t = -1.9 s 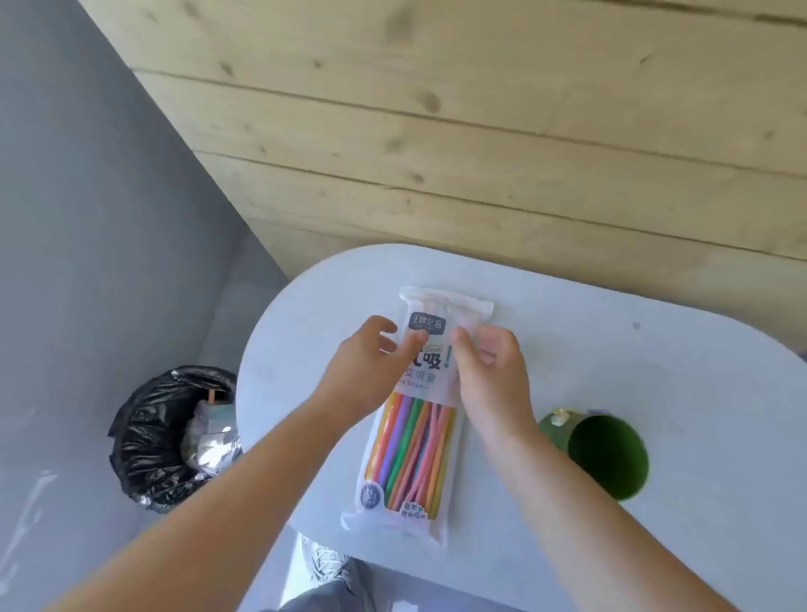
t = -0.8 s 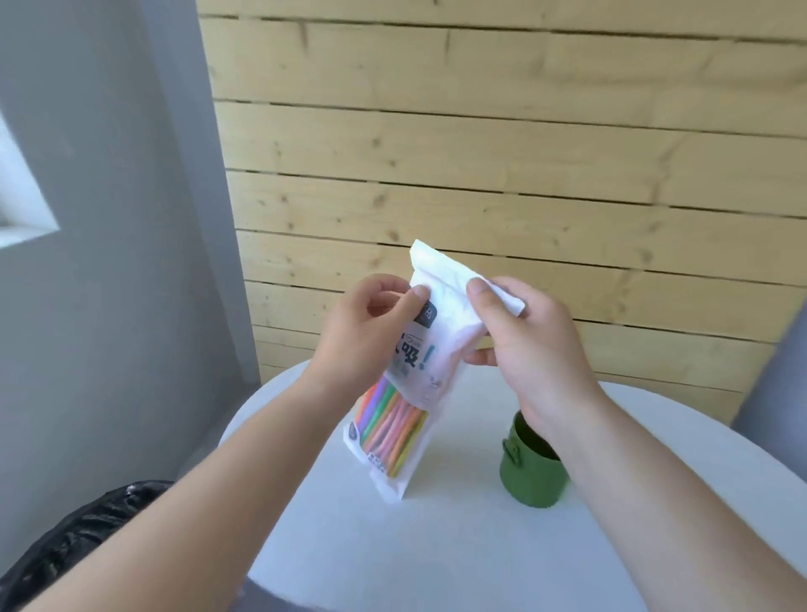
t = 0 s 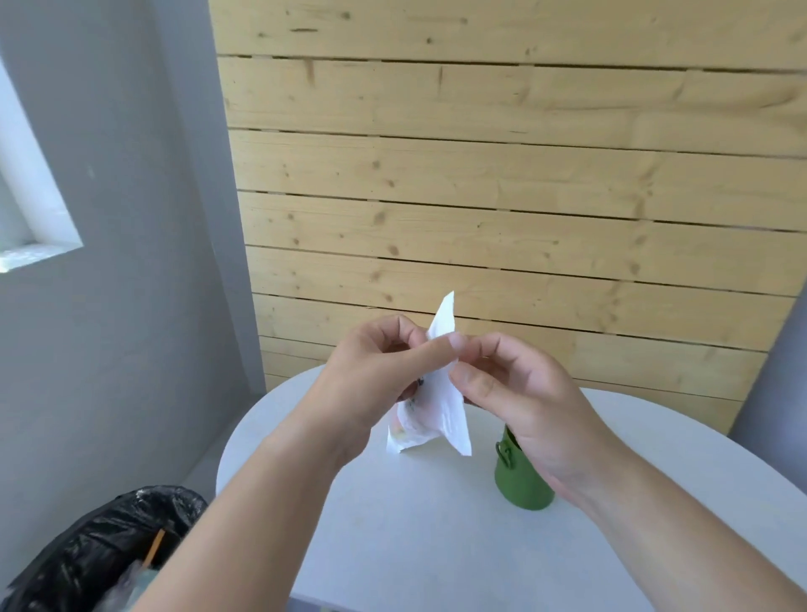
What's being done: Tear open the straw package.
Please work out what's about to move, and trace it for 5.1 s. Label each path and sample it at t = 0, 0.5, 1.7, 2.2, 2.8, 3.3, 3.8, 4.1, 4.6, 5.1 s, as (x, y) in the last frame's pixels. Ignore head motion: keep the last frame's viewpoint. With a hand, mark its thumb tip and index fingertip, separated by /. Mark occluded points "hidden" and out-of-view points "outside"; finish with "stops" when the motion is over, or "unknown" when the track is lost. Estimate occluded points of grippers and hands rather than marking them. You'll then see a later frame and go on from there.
white plastic straw package: (429, 394) (436, 408) (433, 422) (433, 421) (443, 411) (448, 404) (466, 363) (422, 354) (351, 350) (439, 288)
left hand: (466, 342)/(422, 358) (460, 351)/(429, 370) (457, 355)/(424, 373) (451, 359)/(447, 378) (444, 358)/(438, 378) (450, 359)/(443, 383) (441, 349)/(442, 421) (409, 320)/(464, 349) (379, 306)/(400, 316) (489, 316)/(459, 284)
right hand: (456, 370)/(451, 369) (462, 372)/(448, 375) (466, 374)/(442, 384) (457, 369)/(436, 382) (492, 364)/(479, 382) (499, 350)/(507, 372) (535, 333)/(529, 352) (523, 340)/(525, 358) (522, 359)/(474, 372) (538, 390)/(482, 375)

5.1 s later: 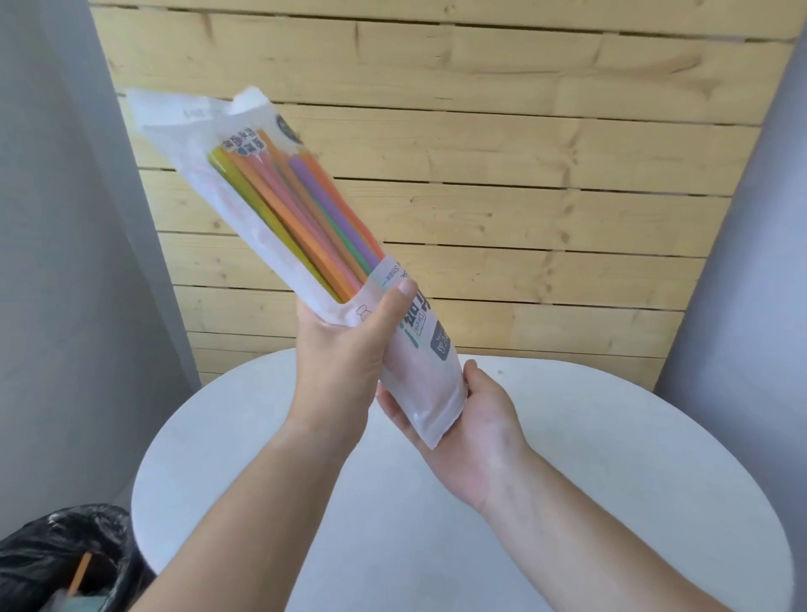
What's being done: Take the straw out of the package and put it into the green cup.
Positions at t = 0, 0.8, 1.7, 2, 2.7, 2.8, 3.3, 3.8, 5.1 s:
white plastic straw package: (330, 259) (288, 323) (280, 352) (286, 352) (261, 361) (270, 361) (295, 364) (272, 366) (283, 324)
bunch of orange, pink and green straws: hidden (332, 338) (399, 357) (409, 360) (526, 375) (551, 382) (566, 401) (515, 376) (504, 379)
left hand: (408, 290)/(378, 258) (336, 298)/(341, 302) (318, 316)/(323, 323) (323, 317)/(327, 324) (306, 326)/(305, 333) (312, 327)/(312, 335) (339, 332)/(339, 336) (312, 333)/(318, 336) (334, 307)/(330, 304)
right hand: (470, 364)/(415, 352) (463, 354)/(450, 385) (487, 335)/(479, 359) (479, 351)/(478, 367) (615, 355)/(617, 369) (640, 360)/(641, 377) (602, 341)/(615, 361) (528, 303)/(562, 285) (454, 368)/(449, 395)

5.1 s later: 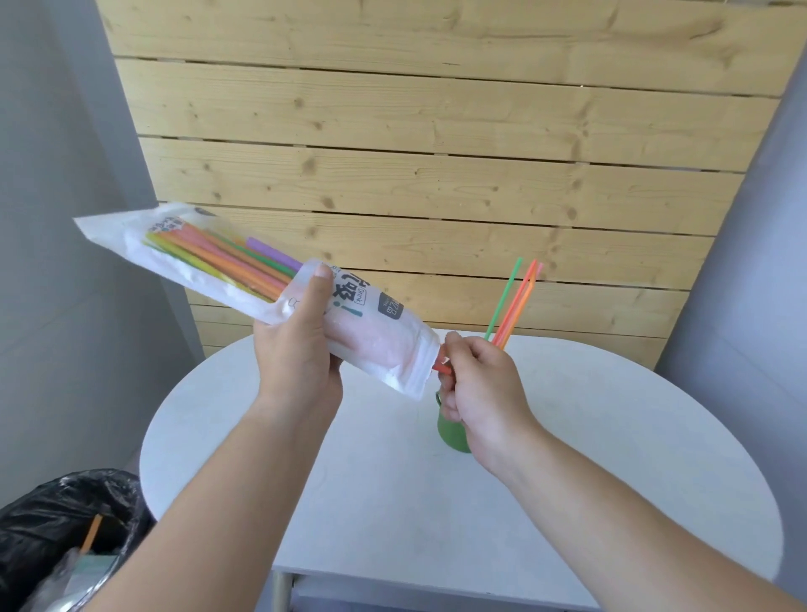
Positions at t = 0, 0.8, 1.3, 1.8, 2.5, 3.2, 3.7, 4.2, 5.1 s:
white plastic straw package: (280, 290) (266, 318) (258, 326) (252, 331) (282, 336) (280, 332) (266, 312) (263, 329) (258, 335)
pair of pink and orange straws: hidden (372, 324) (419, 330) (547, 338) (559, 344) (482, 367) stops
bunch of green, yellow and pink straws: hidden hidden hidden hidden hidden hidden (345, 320) (373, 329) (396, 328)
left hand: (332, 273)/(328, 272) (308, 286)/(310, 291) (297, 291)/(305, 297) (291, 295)/(297, 300) (319, 302)/(326, 307) (313, 294)/(325, 299) (316, 284)/(318, 288) (312, 301)/(312, 306) (306, 308)/(304, 310)
right hand: (453, 338)/(447, 364) (445, 337)/(447, 346) (469, 328)/(470, 331) (601, 309)/(601, 313) (564, 290)/(582, 293) (524, 239)/(541, 253) (447, 322)/(443, 348) (461, 316)/(454, 342) (471, 302)/(477, 330)

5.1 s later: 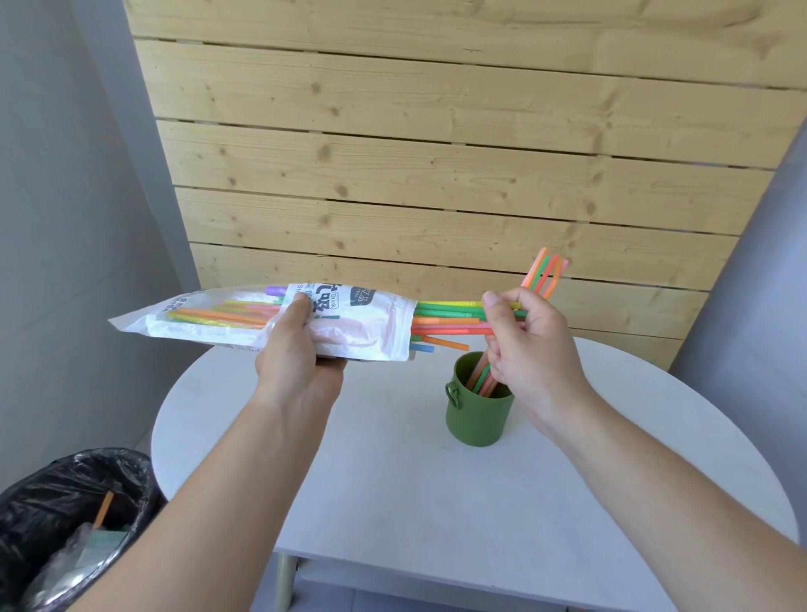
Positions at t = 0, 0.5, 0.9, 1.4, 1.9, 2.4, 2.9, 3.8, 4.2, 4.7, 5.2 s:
white plastic straw package: (271, 321) (267, 322) (265, 321) (277, 321) (277, 324) (271, 329) (270, 333) (263, 339) (269, 339) stops
bunch of green, yellow and pink straws: (410, 318) (416, 319) (431, 315) (440, 302) (454, 298) (511, 286) (548, 288) (563, 298) (602, 287) (545, 310) (495, 305)
left hand: (319, 295)/(317, 298) (315, 297)/(316, 297) (313, 296)/(313, 297) (308, 288)/(313, 288) (317, 299)/(316, 297) (316, 305)/(314, 305) (318, 311)/(315, 312) (315, 313)/(308, 317) (318, 315)/(312, 318) stops
right hand: (487, 294)/(492, 323) (501, 297)/(504, 322) (521, 293)/(523, 312) (518, 269)/(516, 289) (532, 263)/(532, 282) (593, 246)/(593, 262) (638, 253)/(637, 269) (651, 264)/(649, 281) (675, 221)/(687, 245) (568, 234)/(591, 257) (482, 236)/(508, 231)

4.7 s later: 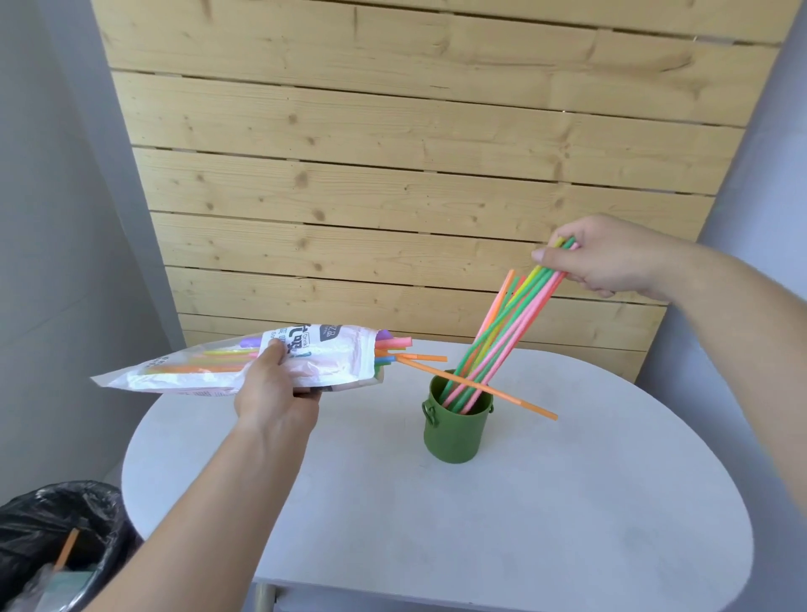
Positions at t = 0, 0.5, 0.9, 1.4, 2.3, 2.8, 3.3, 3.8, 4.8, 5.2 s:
white plastic straw package: (247, 362) (251, 359) (250, 358) (243, 353) (253, 298) (266, 297) (280, 339) (276, 353) (252, 356) (255, 359)
bunch of green, yellow and pink straws: (508, 328) (457, 319) (463, 330) stops
bunch of purple, pink and orange straws: hidden hidden hidden hidden (359, 340) (372, 339) (382, 356) (404, 357) (454, 343) (535, 325)
left hand: (295, 338)/(290, 341) (298, 336)/(296, 339) (296, 335)/(293, 336) (290, 327)/(289, 329) (303, 283)/(304, 282) (317, 289)/(315, 286) (321, 315)/(324, 319) (318, 327)/(324, 328) (299, 330)/(302, 328) (298, 331)/(302, 330)
right hand: (530, 255)/(552, 276) (452, 257)/(476, 252) (490, 237)/(515, 225) (538, 335)/(551, 390) (447, 336)/(417, 379) (432, 346)/(418, 369) (444, 340)/(440, 364) (446, 330)/(449, 350) (511, 308)/(516, 322) (594, 285)/(600, 301)

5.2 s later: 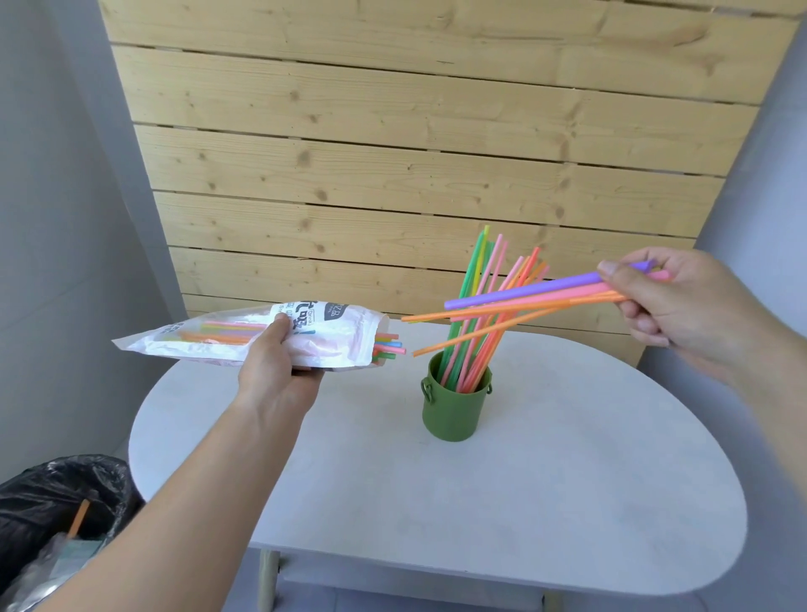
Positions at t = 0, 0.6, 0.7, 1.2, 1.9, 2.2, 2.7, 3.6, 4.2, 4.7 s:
white plastic straw package: (258, 337) (271, 336) (275, 337) (271, 338) (274, 332) (270, 309) (264, 309) (255, 322) (233, 325) (254, 323)
bunch of purple, pink and orange straws: (536, 297) (538, 318) (523, 319) (469, 322) stops
bunch of blue, green and pink straws: hidden hidden hidden hidden hidden hidden (326, 321) (399, 328) (502, 306) (571, 330)
left hand: (301, 310)/(305, 310) (315, 312)/(320, 312) (316, 313)/(320, 312) (312, 311)/(319, 311) (312, 307)/(322, 306) (311, 284)/(318, 287) (312, 289)/(314, 291) (301, 299)/(302, 300) (284, 302)/(282, 302) (302, 304)/(303, 305)
right hand: (599, 265)/(604, 280) (566, 276)/(587, 287) (541, 280)/(564, 288) (464, 281)/(488, 275) (480, 220)/(499, 215) (452, 310)/(436, 352) (424, 332)/(421, 354) (452, 315)/(451, 328) (575, 281)/(576, 295) (622, 289)/(628, 306)

